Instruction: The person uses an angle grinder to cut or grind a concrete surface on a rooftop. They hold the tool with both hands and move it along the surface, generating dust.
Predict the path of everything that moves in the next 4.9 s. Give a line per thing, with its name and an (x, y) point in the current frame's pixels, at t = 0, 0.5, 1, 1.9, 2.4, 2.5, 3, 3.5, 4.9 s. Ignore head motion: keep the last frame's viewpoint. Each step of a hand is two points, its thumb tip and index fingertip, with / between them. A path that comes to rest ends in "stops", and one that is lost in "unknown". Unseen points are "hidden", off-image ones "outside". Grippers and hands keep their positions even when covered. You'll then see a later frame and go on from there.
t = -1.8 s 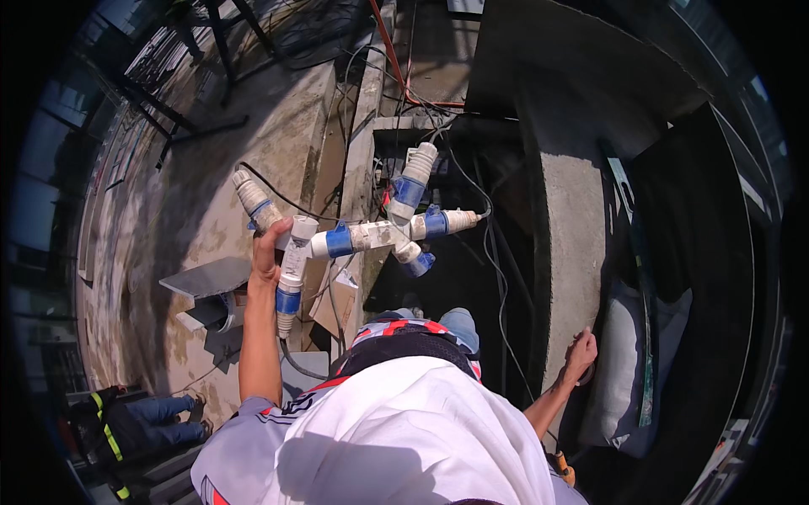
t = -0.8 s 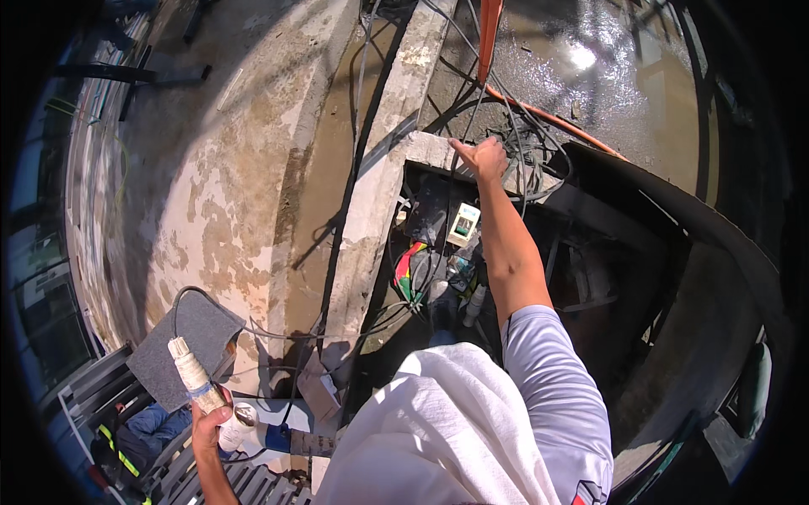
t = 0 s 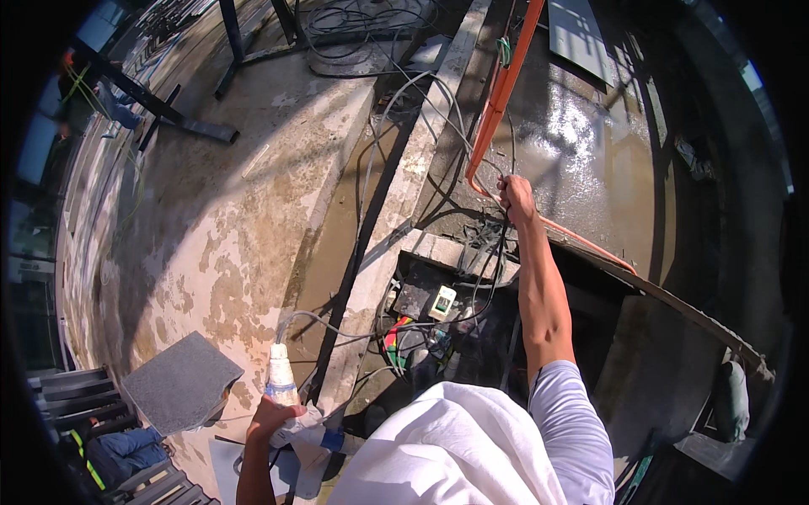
white and blue multi-socket plug splitter: (316, 433) (343, 446) (350, 435) (358, 465) (346, 501) outside outside outside outside
bunch of black and grey power cables: (508, 196) (511, 216) (522, 212) outside (281, 255) (304, 424) outside hidden outside
left hand: (301, 408)/(292, 394) (311, 428)/(302, 406) (337, 419)/(323, 392) (318, 456)/(311, 425) (296, 485)/(292, 467) (298, 499)/(296, 483) outside outside outside
right hand: (505, 171)/(499, 174) (511, 197)/(505, 201) (526, 199)/(528, 199) outside unknown

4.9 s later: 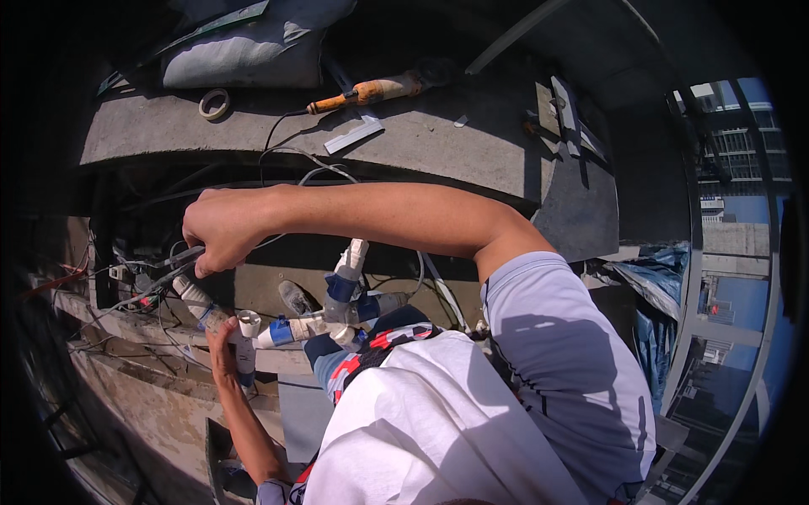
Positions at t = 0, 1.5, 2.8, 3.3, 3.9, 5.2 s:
white and blue multi-socket plug splitter: (293, 328) (283, 279) (307, 264) stops
orange angle grinder: (383, 88) hidden (433, 145) (673, 208) (727, 216) (622, 206)
bunch of black and grey power cables: (183, 260) (241, 196) hidden hidden hidden hidden
left hand: (226, 321)/(228, 316) (243, 263)/(246, 270) (213, 272)/(211, 269) (465, 199)/(464, 183) (487, 276)/(485, 234) (343, 241)/(347, 243)
right hand: (206, 278)/(218, 263) (248, 201)/(241, 195) (434, 144)/(419, 144) (662, 236)/(650, 188) (686, 222)/(678, 204) (649, 189)/(640, 179)

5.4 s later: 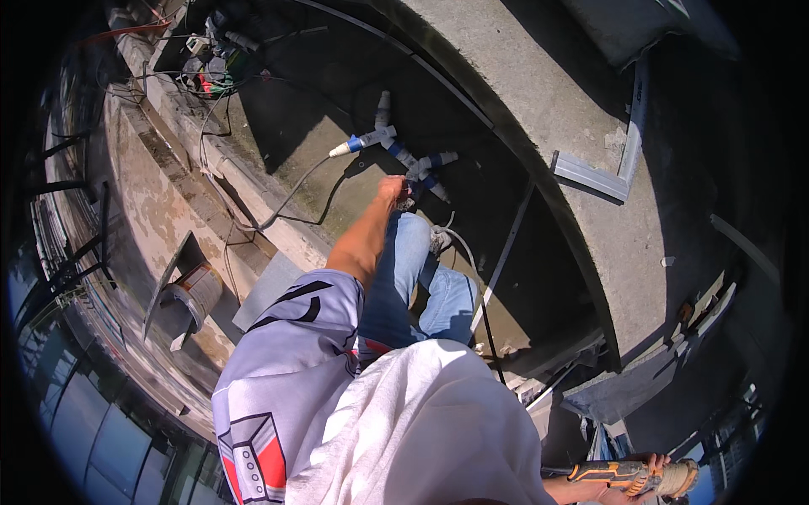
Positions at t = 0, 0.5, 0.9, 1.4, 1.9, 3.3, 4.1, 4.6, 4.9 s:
white and blue multi-socket plug splitter: (401, 153) (401, 157) (387, 151) (397, 108) outside hidden hidden hidden hidden
orange angle grinder: (638, 476) (656, 449) (671, 422) outside outside (716, 414) (695, 497) outside outside
left hand: (406, 174)/(408, 178) (383, 130)/(381, 136) (355, 131)/(356, 128) (219, 82)/(265, 45) unknown
right hand: (666, 462)/(675, 438) (654, 320)/(658, 299) (687, 377)/(697, 345) outside unknown

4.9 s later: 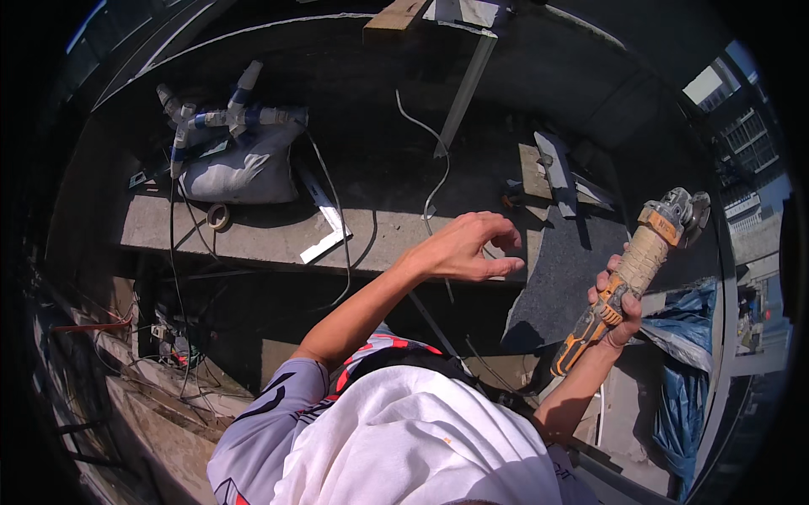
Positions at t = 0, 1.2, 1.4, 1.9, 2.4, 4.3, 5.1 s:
orange angle grinder: (635, 271) (473, 215) (483, 220) (491, 213) stops
left hand: (519, 267)/(516, 247) (456, 132)/(476, 122) (429, 119)/(450, 133) (548, 262)/(547, 278) (555, 308)/(557, 316) unknown
right hand: (630, 301)/(629, 247) (470, 260)/(487, 251) (475, 263)/(492, 254) (613, 343)/(616, 342) (606, 421)/(587, 428) (699, 457)/(718, 426) (540, 210)/(544, 204)

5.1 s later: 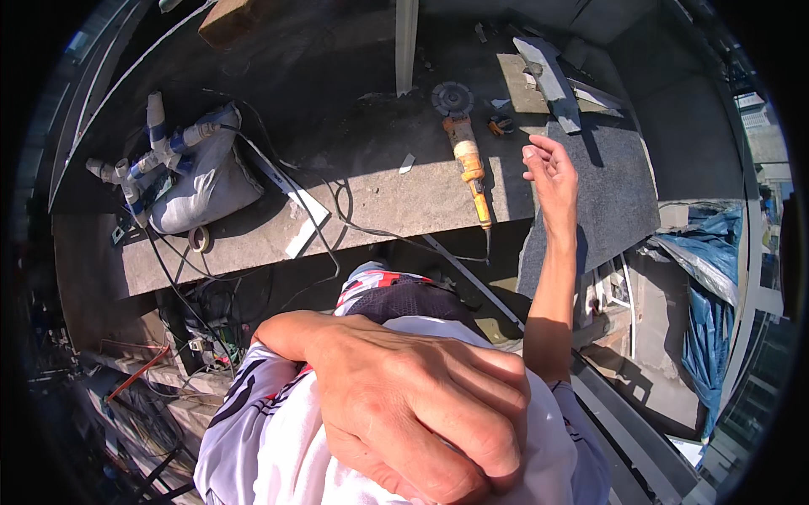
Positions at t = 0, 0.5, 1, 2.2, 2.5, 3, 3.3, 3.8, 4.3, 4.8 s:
orange angle grinder: (466, 151) (466, 148) (463, 154) (490, 182) (485, 166) (478, 159) (458, 110) outside outside outside
left hand: (431, 498)/(458, 473) outside/(508, 489) outside/(576, 237) (490, 169)/(487, 179) (477, 224)/(466, 225) (476, 221)/(466, 209) (478, 86)/(468, 78) outside outside outside
right hand: (525, 152)/(531, 138) (465, 192)/(486, 173) (451, 229)/(459, 224) (458, 240)/(472, 237) (457, 222)/(468, 219) (450, 229)/(476, 215) (434, 195)/(459, 182) (390, 83)/(429, 53) (381, 80)/(419, 50) (383, 81)/(416, 53)

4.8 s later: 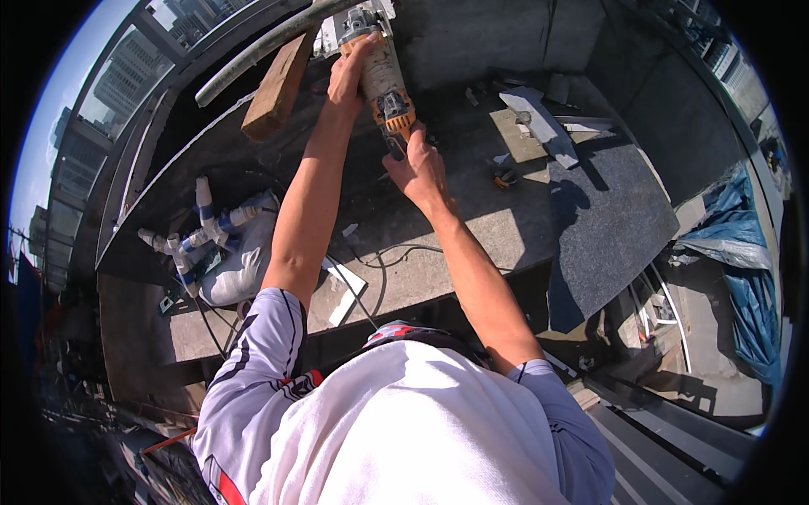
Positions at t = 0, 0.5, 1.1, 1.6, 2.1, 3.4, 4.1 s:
orange angle grinder: (382, 80) (380, 82) (383, 85) (380, 82) (384, 88) (389, 100) (389, 101)
left hand: (371, 38)/(378, 40) (370, 40)/(376, 43) (373, 41)/(378, 46) (398, 94)/(406, 94) (393, 66)/(392, 65) (399, 76)/(396, 75) (406, 92)/(403, 92)
right hand: (390, 157)/(411, 129) (388, 159)/(408, 134) (391, 161)/(412, 137) (395, 166)/(414, 144) (392, 162)/(413, 140) (396, 176)/(418, 153) (399, 181)/(421, 157)

